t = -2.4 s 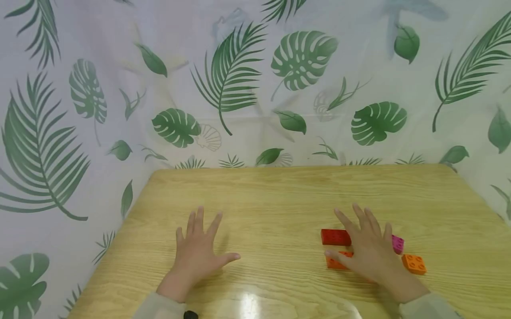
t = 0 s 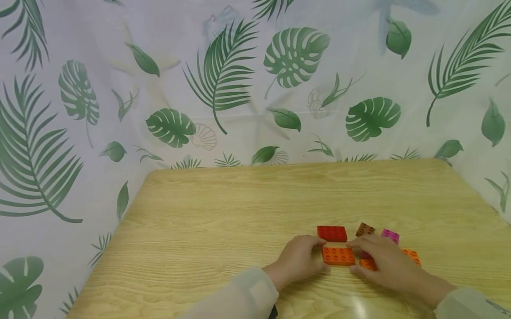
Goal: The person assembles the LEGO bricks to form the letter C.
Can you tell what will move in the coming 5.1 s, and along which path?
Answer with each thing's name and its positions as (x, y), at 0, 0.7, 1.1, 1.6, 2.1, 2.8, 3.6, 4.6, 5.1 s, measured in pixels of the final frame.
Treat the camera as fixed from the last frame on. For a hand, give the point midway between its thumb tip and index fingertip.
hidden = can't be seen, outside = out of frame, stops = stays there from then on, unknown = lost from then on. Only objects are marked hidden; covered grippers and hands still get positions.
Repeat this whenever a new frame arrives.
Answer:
long orange 2x4 brick: (339, 256) (336, 255) (322, 250) (300, 247) (282, 248) (276, 250) stops
left hand: (330, 247) (329, 246) (316, 241) (295, 238) (280, 239) (275, 241) stops
right hand: (346, 249) (343, 247) (332, 242) (311, 239) (296, 239) (290, 241) (291, 240) (333, 235) (361, 235)

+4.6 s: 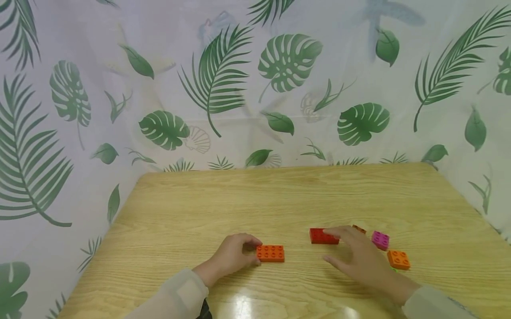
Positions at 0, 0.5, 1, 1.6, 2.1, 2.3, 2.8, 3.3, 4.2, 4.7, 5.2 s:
small orange 2x2 brick: (398, 260) (398, 260) (398, 260) (398, 260) (400, 258) (402, 251) (375, 239) (336, 246) (294, 249) (285, 248) (284, 248)
right hand: (325, 237) (353, 236) (384, 243) (392, 248) (393, 250) (396, 245) (372, 235) (337, 241) (296, 242) (288, 241) (288, 242)

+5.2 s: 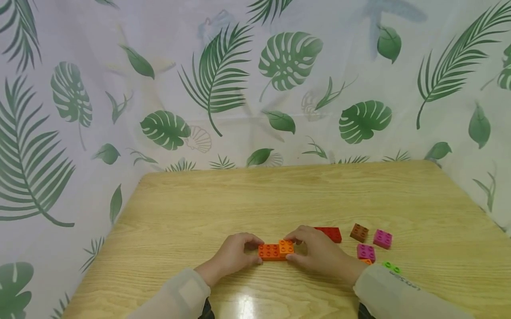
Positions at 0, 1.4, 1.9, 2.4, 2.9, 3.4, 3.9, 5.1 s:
lime green 2x2 brick: (391, 268) (391, 268) (391, 268) (391, 268) (391, 268) (392, 272) (388, 257) (303, 239)
right hand: (290, 241) (319, 234) (347, 240) (371, 250) (384, 261) (386, 264) (381, 251) (305, 234)

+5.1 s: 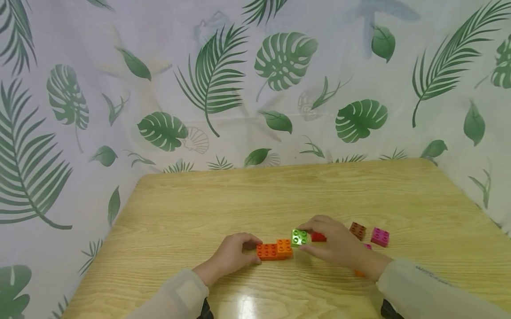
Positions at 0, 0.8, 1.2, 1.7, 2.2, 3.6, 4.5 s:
lime green 2x2 brick: (299, 237) (263, 246) (259, 247) stops
right hand: (303, 233) (270, 241) (266, 240) (264, 240) (264, 241) (264, 241) (292, 236)

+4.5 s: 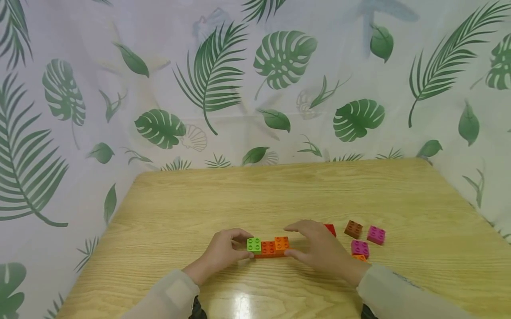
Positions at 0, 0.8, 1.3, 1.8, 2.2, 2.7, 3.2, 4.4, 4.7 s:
magenta 2x2 brick: (376, 235) (376, 235) (376, 235) (376, 235) (376, 235) (377, 234) (378, 224) (307, 226) (291, 228)
right hand: (290, 234) (335, 239) (359, 243) (373, 235) (374, 228) (371, 227) (373, 219) (310, 222) (295, 222)

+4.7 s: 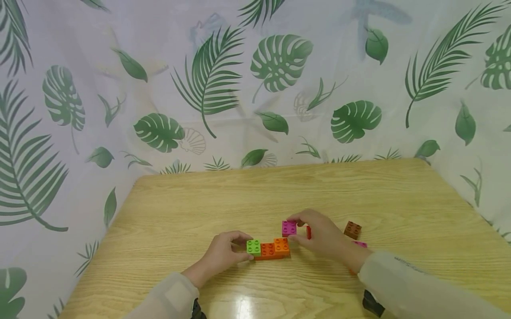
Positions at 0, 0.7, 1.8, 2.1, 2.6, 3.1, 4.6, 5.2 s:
magenta 2x2 brick: (289, 229) (259, 238) (252, 242) (253, 242) (253, 243) (253, 243) hidden (253, 242)
right hand: (294, 223) (267, 233) (261, 238) (261, 238) (262, 238) (261, 238) (335, 228) (348, 221)

